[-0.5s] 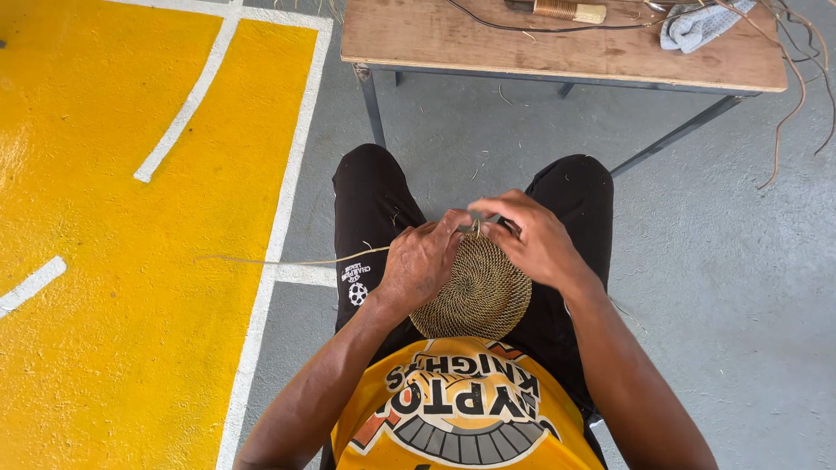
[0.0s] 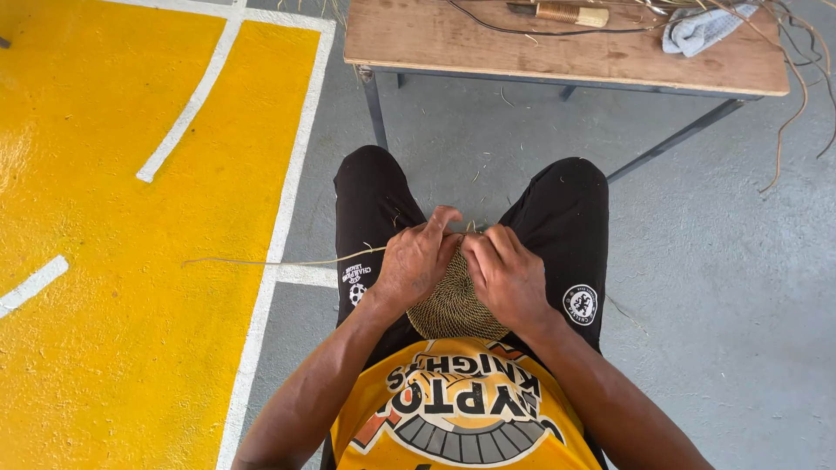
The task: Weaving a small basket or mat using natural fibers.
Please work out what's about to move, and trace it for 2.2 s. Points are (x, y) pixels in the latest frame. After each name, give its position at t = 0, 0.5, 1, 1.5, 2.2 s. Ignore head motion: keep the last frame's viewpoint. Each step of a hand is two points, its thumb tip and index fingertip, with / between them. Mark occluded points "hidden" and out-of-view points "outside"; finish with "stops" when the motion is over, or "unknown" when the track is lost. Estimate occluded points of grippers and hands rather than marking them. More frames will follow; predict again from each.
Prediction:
left hand: (454, 237)/(450, 219) (454, 235)/(449, 233) (451, 221)/(439, 219) (450, 240)/(428, 225) (448, 244)/(431, 246)
right hand: (466, 251)/(472, 244) (467, 247)/(475, 245) (511, 223)/(514, 209) (485, 239)/(486, 230) (479, 238)/(483, 228)

